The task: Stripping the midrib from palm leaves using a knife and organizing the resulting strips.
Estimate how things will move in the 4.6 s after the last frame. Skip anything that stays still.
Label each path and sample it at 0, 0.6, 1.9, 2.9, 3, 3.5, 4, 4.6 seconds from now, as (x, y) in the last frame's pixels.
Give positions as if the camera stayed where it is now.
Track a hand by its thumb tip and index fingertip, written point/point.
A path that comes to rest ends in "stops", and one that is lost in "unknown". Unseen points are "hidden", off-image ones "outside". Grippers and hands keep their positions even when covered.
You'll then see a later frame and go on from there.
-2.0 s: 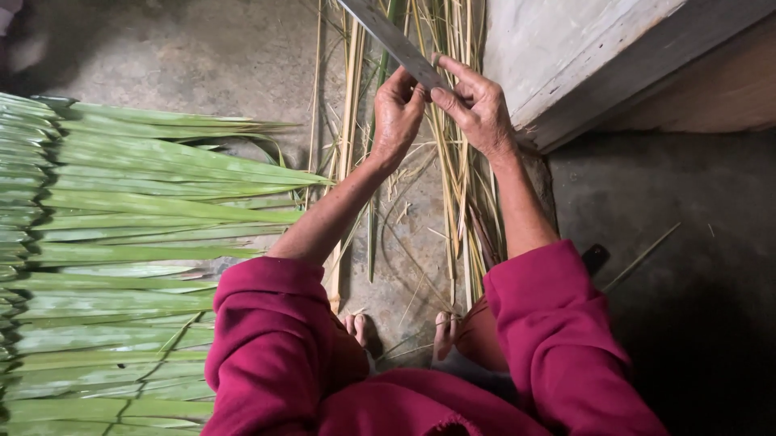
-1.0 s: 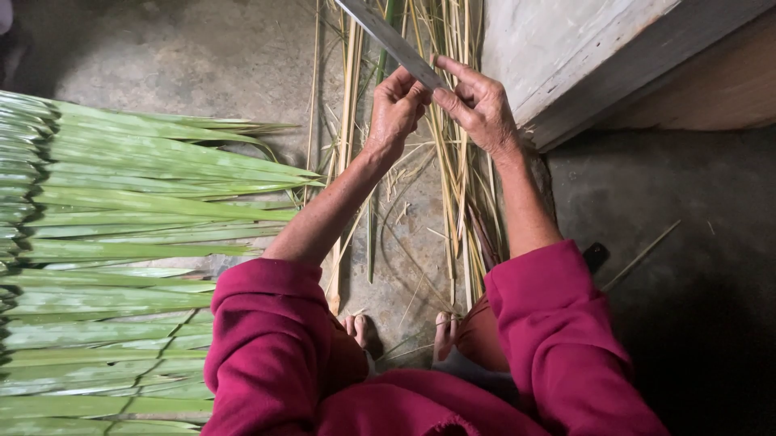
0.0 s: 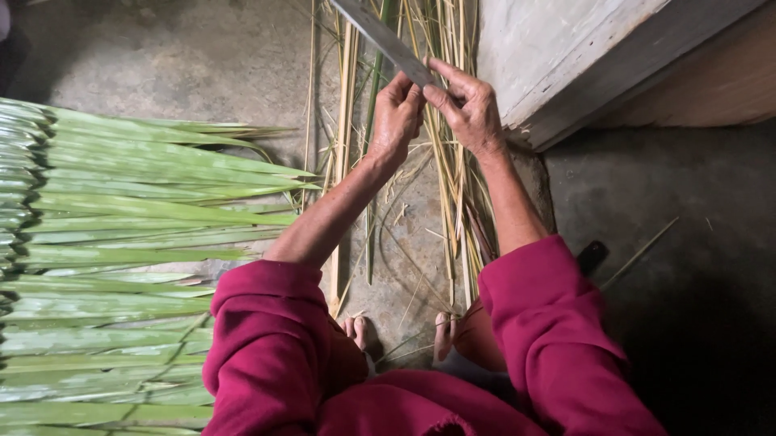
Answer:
long knife with wooden handle: (411, 67) (407, 63) (400, 73) (400, 72) (399, 72) (396, 76) stops
thin green palm strip: (372, 212) (387, 204) (376, 200) stops
left hand: (422, 84)/(427, 68) (421, 94)/(426, 84) (403, 86)/(410, 86) (413, 89)/(418, 87) (412, 90)/(417, 88) (403, 92)/(404, 97) (404, 93)/(398, 103) (406, 88)/(398, 101)
right hand: (428, 92)/(432, 59) (426, 82)/(432, 71) (421, 96)/(427, 97) (422, 94)/(436, 96) (421, 93)/(436, 97) (417, 96)/(435, 101) stops

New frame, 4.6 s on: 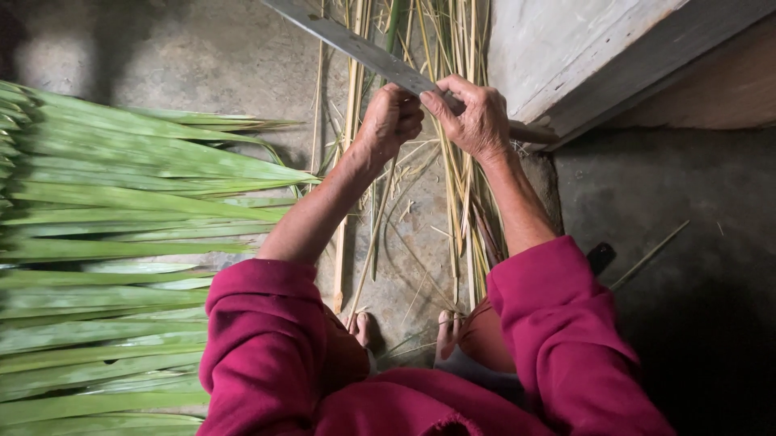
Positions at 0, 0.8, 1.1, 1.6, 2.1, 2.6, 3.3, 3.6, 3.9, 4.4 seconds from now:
long knife with wooden handle: (401, 75) (456, 42) (409, 70) (400, 74) (401, 77) (434, 57) (394, 78) (394, 73) (393, 77) (419, 61)
thin green palm strip: (384, 199) (371, 199) (366, 200) (369, 205) (376, 211) (376, 204) stops
left hand: (412, 85)/(403, 99) (426, 98)/(433, 106) (408, 88)/(413, 73) (406, 96)/(412, 86) (410, 99)/(418, 89) (414, 94)/(422, 94) (406, 92)/(414, 86) (406, 90)/(414, 85) (406, 92)/(414, 84) (399, 88)/(411, 97)
right hand: (423, 96)/(434, 99) (460, 65)/(461, 79) (427, 91)/(444, 101) (419, 95)/(437, 103) (419, 95)/(436, 104) (443, 77)/(448, 89) (411, 95)/(418, 72) (412, 93)/(420, 71) (412, 95)/(420, 72) (433, 81)/(431, 67)

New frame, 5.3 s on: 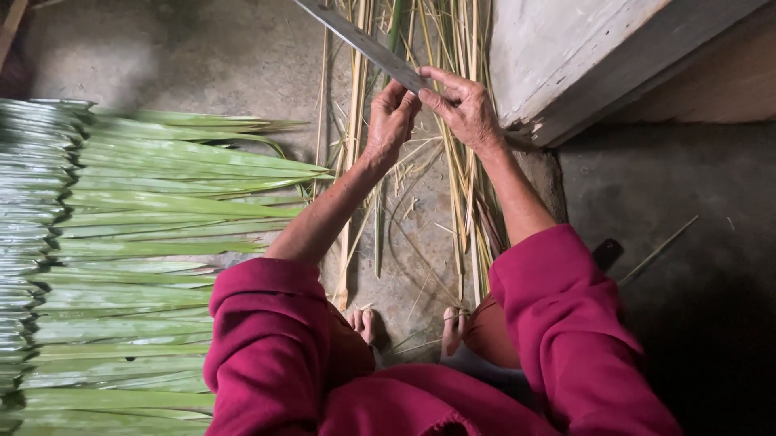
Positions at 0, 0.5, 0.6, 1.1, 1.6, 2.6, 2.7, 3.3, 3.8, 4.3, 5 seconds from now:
long knife with wooden handle: (404, 75) (450, 48) (446, 54) (404, 74) (402, 76) (433, 62) (425, 61) (395, 78) (397, 78) (435, 80) (433, 101)
thin green palm strip: (371, 206) (392, 208) (378, 205) (380, 202) (382, 201) (379, 201) (376, 201) (369, 205) (373, 205) (364, 197) (375, 190)
left hand: (417, 90)/(422, 79) (434, 119)/(441, 119) (419, 102)/(427, 108) (401, 87)/(405, 98) (405, 94)/(405, 102) (408, 90)/(415, 102) (411, 91)/(417, 99) (406, 98)/(410, 82) (408, 99)/(412, 82) (389, 91)/(400, 95) (401, 113)/(399, 109)
right hand: (421, 95)/(421, 69) (456, 69)/(452, 59) (458, 77)/(453, 68) (424, 98)/(421, 72) (418, 100)/(414, 72) (443, 77)/(440, 53) (439, 82)/(435, 57) (413, 99)/(410, 72) (412, 101)/(411, 78) (431, 96)/(433, 108) (433, 108)/(436, 115)

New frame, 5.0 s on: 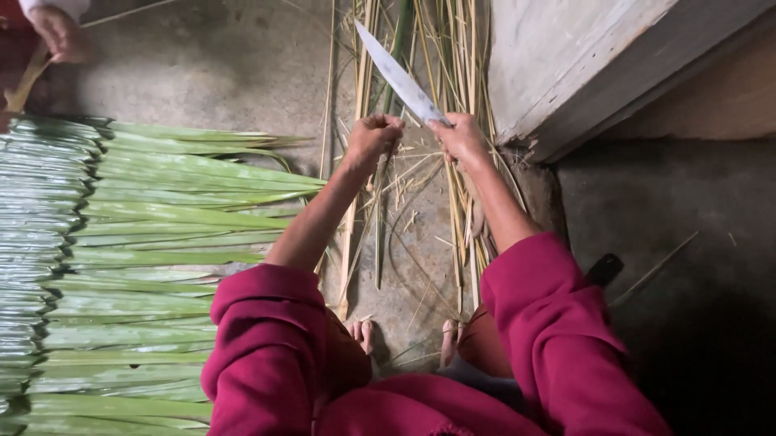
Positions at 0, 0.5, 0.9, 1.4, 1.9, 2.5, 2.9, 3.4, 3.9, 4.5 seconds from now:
long knife with wooden handle: (430, 115) (427, 108) (427, 109) (431, 109) (423, 117) (413, 114) stops
thin green palm strip: (376, 201) (372, 202) (370, 209) (366, 228) (382, 219) stops
left hand: (400, 127)/(399, 124) (395, 120)/(396, 117) (392, 131)/(392, 124) (390, 140)/(390, 130) (406, 135)/(411, 129) (411, 139)/(415, 134) (413, 138)/(417, 135) (414, 139)/(420, 138) stops
right hand: (431, 122)/(434, 128) (430, 117)/(431, 122) (435, 115)/(432, 121) (432, 119)/(439, 126) (420, 129)/(428, 111) (413, 136)/(419, 117) (416, 137)/(419, 120) (420, 139)/(417, 112) stops

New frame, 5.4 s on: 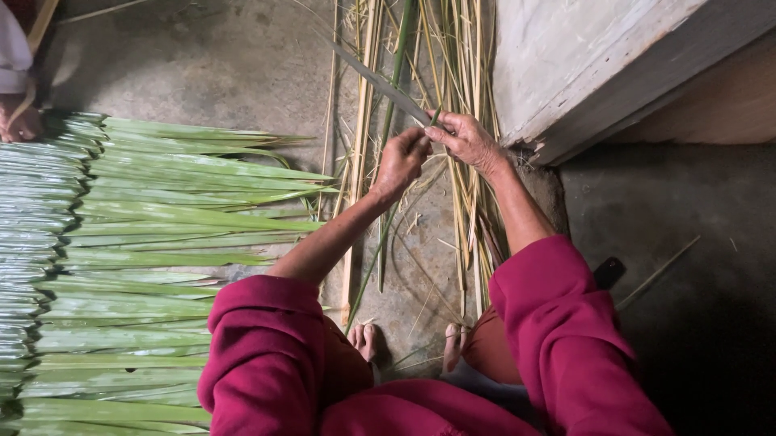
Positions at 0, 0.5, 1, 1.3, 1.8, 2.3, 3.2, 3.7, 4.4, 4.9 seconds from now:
long knife with wooden handle: (416, 111) (412, 111) (406, 116) (407, 119) (407, 115) (406, 119) (410, 118) (411, 119) (410, 120) (424, 158)
thin green palm strip: (390, 218) (372, 229) (375, 226) (387, 218) (359, 248) (384, 220) (372, 222) (352, 258) (343, 269) (357, 204)
left hand: (425, 140)/(431, 138) (422, 141)/(432, 139) (423, 144)/(430, 142) (424, 142)/(431, 148) (417, 140)/(425, 134) (424, 141)/(430, 149) (423, 143)/(428, 140) (424, 140)/(430, 133) (413, 138)/(422, 139) (384, 144)/(387, 142)
right hand: (429, 131)/(425, 110) (427, 129)/(424, 114) (423, 130)/(420, 117) (424, 132)/(420, 118) (421, 129)/(419, 122) (422, 130)/(421, 118) (423, 130)/(421, 124) (425, 127)/(423, 122) (417, 124)/(418, 127) (434, 163)/(431, 170)

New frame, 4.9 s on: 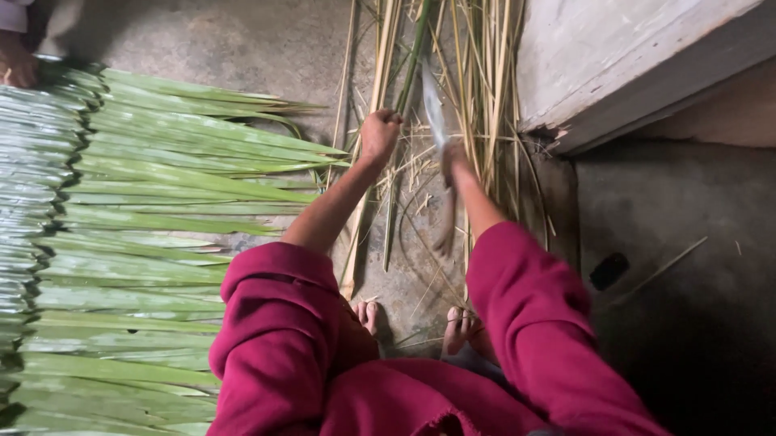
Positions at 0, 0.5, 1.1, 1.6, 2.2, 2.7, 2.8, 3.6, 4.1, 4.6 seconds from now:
long knife with wooden handle: (440, 139) (429, 193) (431, 201) (429, 204) (444, 196) stops
thin green palm strip: (367, 182) (344, 198) (348, 203) (355, 212) (383, 161) (412, 160) (414, 162) (483, 53) (488, 56) (476, 65)
bunch of long pale strips: (377, 99) (377, 99) (377, 99) (390, 114) (451, 37) stops
left hand: (401, 120)/(403, 119) (360, 145)/(360, 147) (353, 154)/(347, 147) (379, 158)/(381, 158) (419, 96)/(430, 83) (468, 69)/(476, 66) (478, 65)/(485, 60) (483, 57)/(490, 48) (481, 51)/(493, 48) (479, 56)/(486, 54)
right hand: (448, 145)/(443, 152) (430, 194)/(437, 193) (429, 205)/(442, 202) (428, 208)/(438, 211) (444, 70)/(442, 51) (480, 41)/(481, 32) (489, 37)/(491, 28) (499, 31)/(498, 29) (501, 29)/(504, 32) (486, 49)/(493, 48)

